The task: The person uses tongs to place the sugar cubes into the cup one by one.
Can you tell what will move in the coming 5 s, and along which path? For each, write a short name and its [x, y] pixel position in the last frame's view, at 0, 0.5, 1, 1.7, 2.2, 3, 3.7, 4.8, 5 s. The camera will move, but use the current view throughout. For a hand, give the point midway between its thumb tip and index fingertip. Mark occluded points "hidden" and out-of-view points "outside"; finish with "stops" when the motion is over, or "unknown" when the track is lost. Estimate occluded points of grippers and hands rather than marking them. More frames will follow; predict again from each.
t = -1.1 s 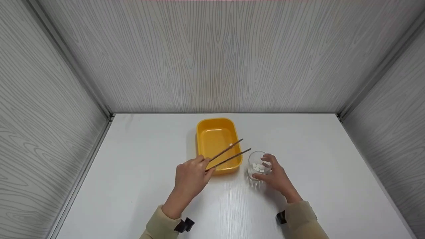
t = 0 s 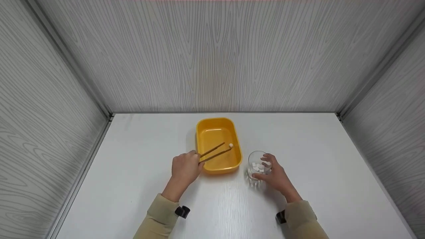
metal tongs: [210, 154] [211, 153] [214, 152] [215, 151] [215, 151] [212, 151] [225, 154] [229, 161] [225, 158]
white sugar cube: [231, 145] [231, 145] [231, 145] [231, 145] [230, 146] [230, 140] [249, 142] hidden hidden
left hand: [198, 158] [200, 156] [202, 155] [202, 154] [202, 154] [200, 155] [210, 158] [214, 163] [211, 161]

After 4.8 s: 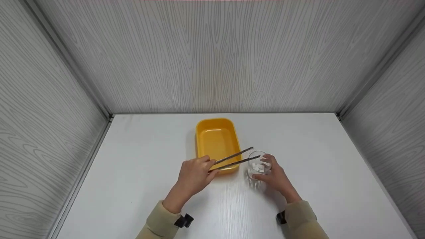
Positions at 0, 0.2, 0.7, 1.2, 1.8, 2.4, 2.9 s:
metal tongs: [229, 161] [225, 158] [209, 153] [189, 146] [173, 152] [173, 157] [174, 158]
left hand: [214, 164] [211, 161] [196, 157] [177, 152] [163, 158] [163, 163] [162, 168]

